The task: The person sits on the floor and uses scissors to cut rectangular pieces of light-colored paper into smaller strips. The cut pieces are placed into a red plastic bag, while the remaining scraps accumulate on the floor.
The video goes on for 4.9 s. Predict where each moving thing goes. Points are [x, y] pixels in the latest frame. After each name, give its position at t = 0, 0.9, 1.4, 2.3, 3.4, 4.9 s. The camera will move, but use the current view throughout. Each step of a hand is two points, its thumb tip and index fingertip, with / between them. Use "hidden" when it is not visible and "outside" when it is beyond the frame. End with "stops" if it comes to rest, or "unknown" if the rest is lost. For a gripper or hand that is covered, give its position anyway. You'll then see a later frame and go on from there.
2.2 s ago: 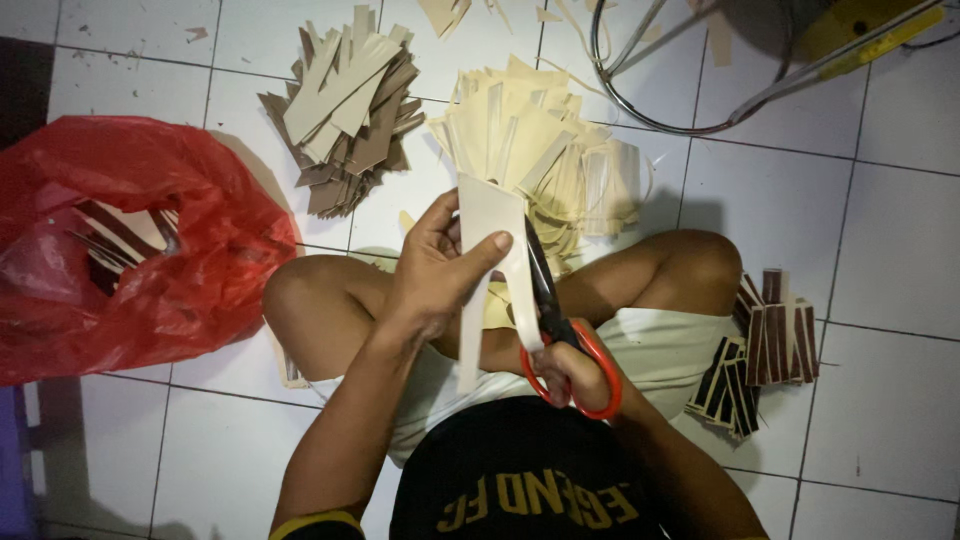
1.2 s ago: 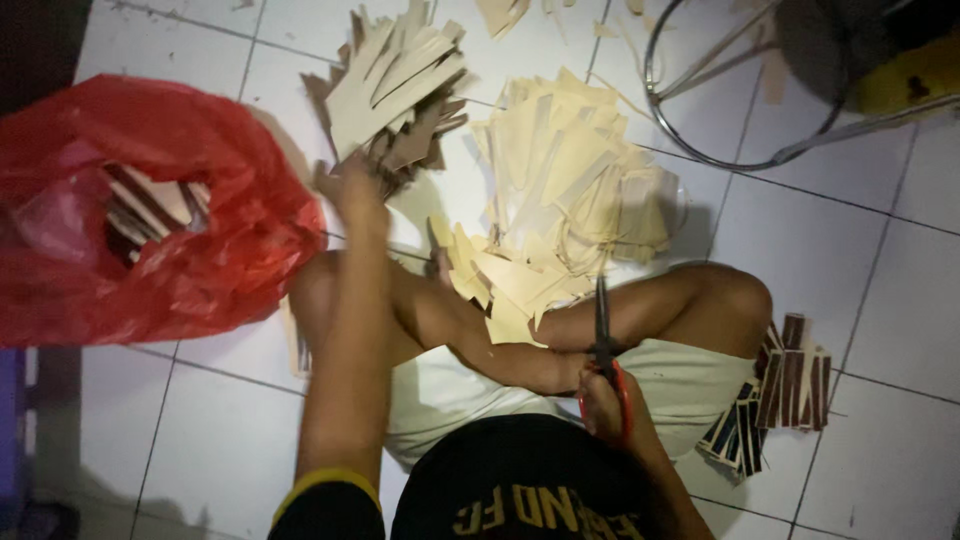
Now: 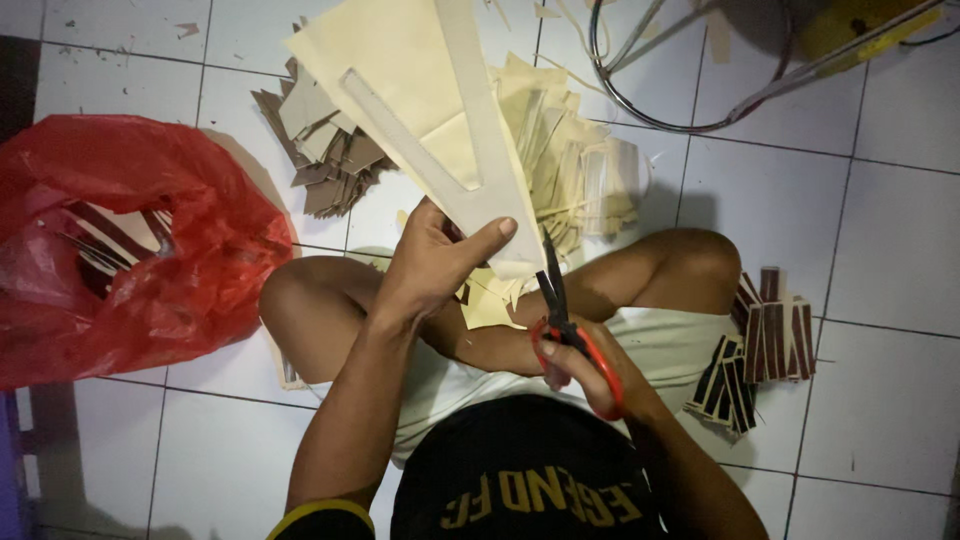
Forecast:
red-handled scissors: [559, 320] [567, 328] [568, 327] [572, 310] [603, 277] [555, 322]
cream V-shaped piece: [458, 150] [481, 185] [490, 205] [509, 257] [483, 325] [491, 114]
left hand: [508, 224]/[505, 207] [519, 233]/[516, 236] [521, 231]/[522, 220] [530, 238]/[532, 229] [502, 312]/[508, 285] [508, 235]/[504, 204]
right hand: [549, 345]/[540, 349] [553, 352]/[552, 368] [555, 353]/[554, 380] [557, 331]/[538, 345] [581, 286]/[571, 318] [546, 348]/[552, 372]

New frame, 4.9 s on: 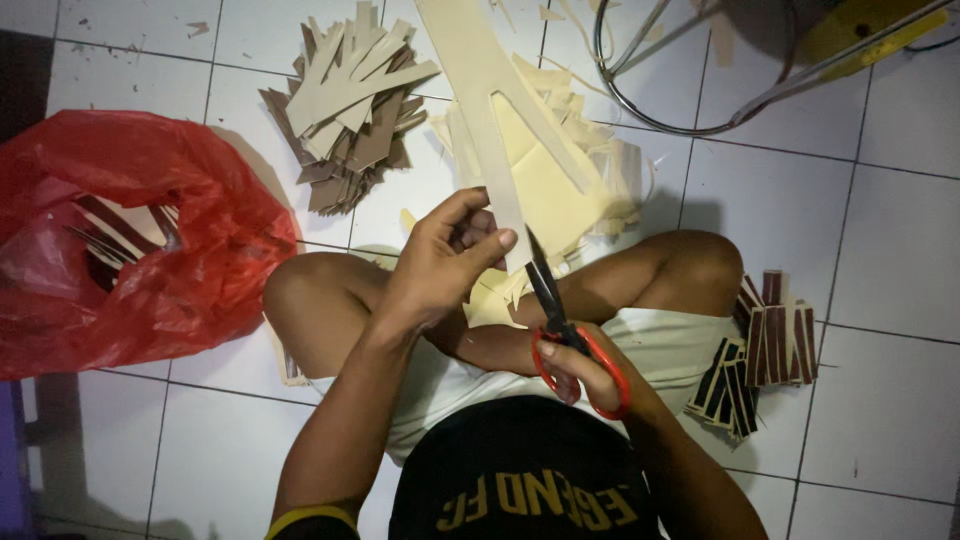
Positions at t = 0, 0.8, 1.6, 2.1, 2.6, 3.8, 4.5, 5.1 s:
red-handled scissors: [557, 321] [515, 325] [554, 336] [563, 342] [566, 331] [583, 350] [571, 347] [581, 345]
cream V-shaped piece: [495, 112] [466, 181] [512, 222] [513, 234] [535, 228] [546, 268] [548, 261] [561, 279]
left hand: [510, 233]/[507, 202] [472, 256]/[470, 235] [495, 232]/[496, 204] [483, 220]/[487, 193] [499, 241]/[504, 226] [511, 261]/[516, 239] [514, 254]/[515, 228] [536, 279]/[527, 224]
right hand: [547, 347]/[553, 371] [506, 345]/[502, 360] [540, 353]/[546, 381] [549, 351]/[557, 376] [553, 352]/[564, 379] [570, 374]/[586, 398] [563, 374]/[569, 391] [566, 360]/[558, 382]

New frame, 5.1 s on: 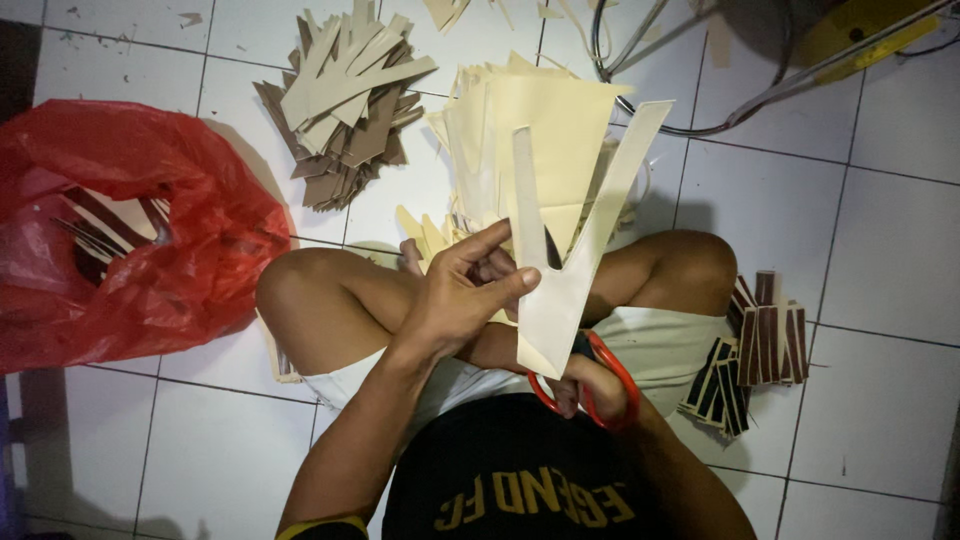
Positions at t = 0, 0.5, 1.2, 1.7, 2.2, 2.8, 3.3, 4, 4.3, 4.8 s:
red-handled scissors: [576, 343] [570, 332] [576, 327] [561, 331] [555, 324] [586, 323] [607, 309] [554, 322] [564, 328] [578, 326]
cream V-shaped piece: [557, 278] [545, 284] [554, 313] [553, 343] [550, 372] [462, 384] [468, 175] [496, 145] [496, 149] [510, 174]
left hand: [532, 277]/[524, 222] [519, 257]/[497, 204] [527, 264]/[494, 202] [523, 257]/[497, 205] [528, 256]/[520, 252] [532, 298]/[534, 299] [376, 190]/[369, 170] [520, 258]/[515, 214] [526, 261]/[509, 198] [543, 297]/[517, 214]
right hand: [561, 358]/[552, 381] [539, 354]/[533, 374] [555, 346]/[530, 359] [546, 357]/[530, 365] [533, 344]/[524, 356] [595, 370]/[586, 326] [585, 322]/[595, 345] [542, 345]/[524, 339] [545, 344]/[556, 372] [557, 348]/[563, 366]

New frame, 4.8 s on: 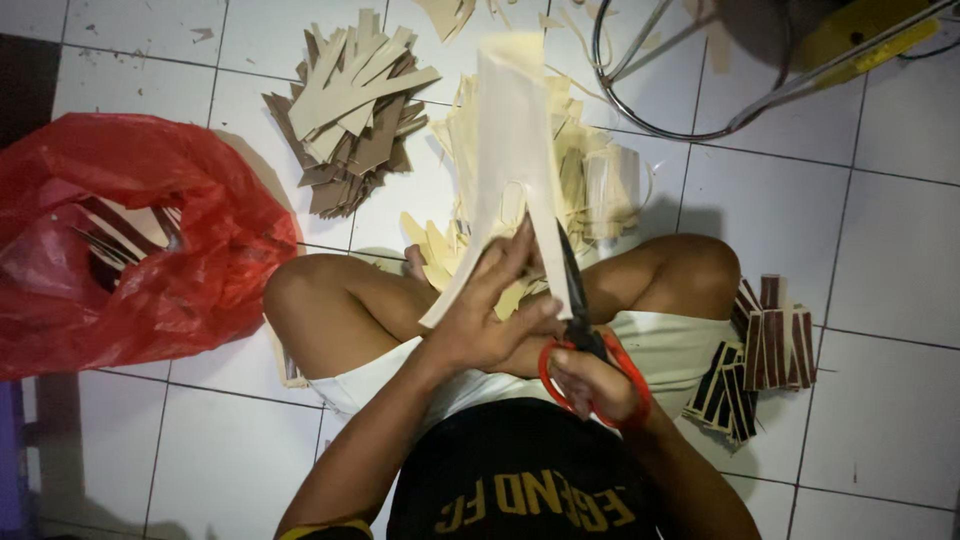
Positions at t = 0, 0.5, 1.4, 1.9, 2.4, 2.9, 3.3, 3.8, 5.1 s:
red-handled scissors: [581, 330] [562, 343] [569, 323] [564, 321] [563, 328] [563, 336] [551, 362] [629, 343] [568, 334]
cream V-shaped piece: [511, 180] [480, 217] [516, 267] [520, 288] [500, 317] [498, 325] [472, 354] [340, 94] [363, 87]
left hand: [545, 301]/[518, 219] [491, 227]/[484, 199] [536, 261]/[532, 228] [527, 249]/[520, 212] [529, 287]/[532, 274] [529, 295]/[524, 290] [499, 312]/[497, 318] [285, 119]/[256, 108] [520, 236]/[519, 208]
right hand: [560, 352]/[566, 370] [551, 371]/[554, 383] [557, 345]/[553, 362] [548, 343]/[541, 359] [549, 349]/[548, 342] [548, 346]/[548, 352] [545, 379]/[550, 399] [611, 349]/[608, 362] [557, 366]/[553, 376]

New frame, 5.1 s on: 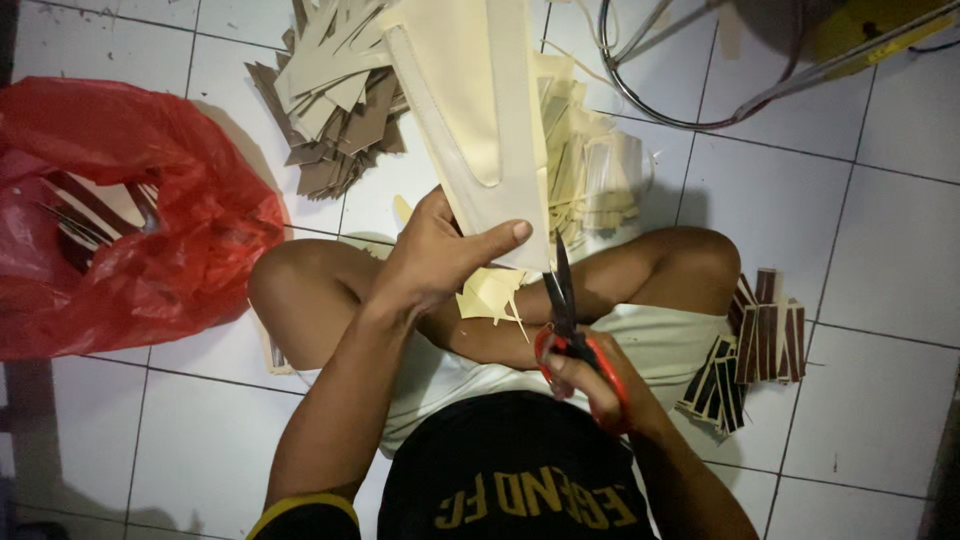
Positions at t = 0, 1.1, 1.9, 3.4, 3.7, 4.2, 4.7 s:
red-handled scissors: [566, 327] [571, 324] [578, 324] [564, 338] [576, 324] [596, 314] [552, 304]
cream V-shaped piece: [483, 158] [498, 194] [520, 236] [513, 349] [532, 383] [435, 110] [409, 174]
left hand: [521, 228]/[521, 197] [529, 219]/[526, 217] [547, 256]/[542, 242] [514, 231]/[507, 213] [532, 248]/[524, 229] [343, 161]/[317, 130] [526, 236]/[526, 226]
right hand: [554, 360]/[549, 369] [558, 355]/[535, 348] [563, 357]/[552, 366] [548, 360]/[536, 374] [557, 345]/[538, 361] [580, 335]/[581, 364] [537, 323]/[530, 313]

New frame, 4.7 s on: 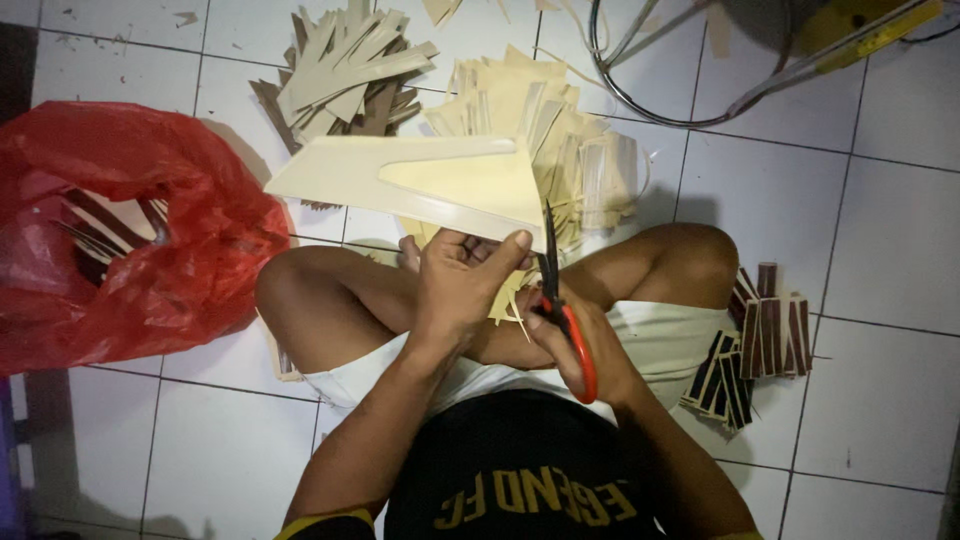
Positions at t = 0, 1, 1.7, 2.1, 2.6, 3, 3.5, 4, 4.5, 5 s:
red-handled scissors: [550, 301] [556, 324] [556, 325] [553, 334] [566, 337] [557, 348] [563, 336] [570, 338] [590, 351] [583, 351]
cream V-shaped piece: [405, 179] [498, 135] [507, 167] [511, 186] [519, 220] [520, 232] [526, 216] [541, 227] [531, 266] [536, 262]
left hand: [522, 235]/[521, 225] [521, 261]/[519, 230] [512, 250]/[512, 213] [504, 243]/[505, 208] [505, 243]/[506, 205] [492, 237]/[494, 216] [490, 228]/[498, 215] [512, 246]/[514, 238] [469, 263]/[477, 212] [510, 259]/[515, 245]
right hand: [535, 321]/[529, 311] [547, 354]/[554, 377] [544, 355]/[545, 375] [543, 361]/[545, 379] [551, 354]/[548, 377] [535, 360]/[538, 363] [549, 360]/[560, 385] [553, 360]/[570, 390] [578, 371]/[580, 373] [570, 374]/[586, 399]

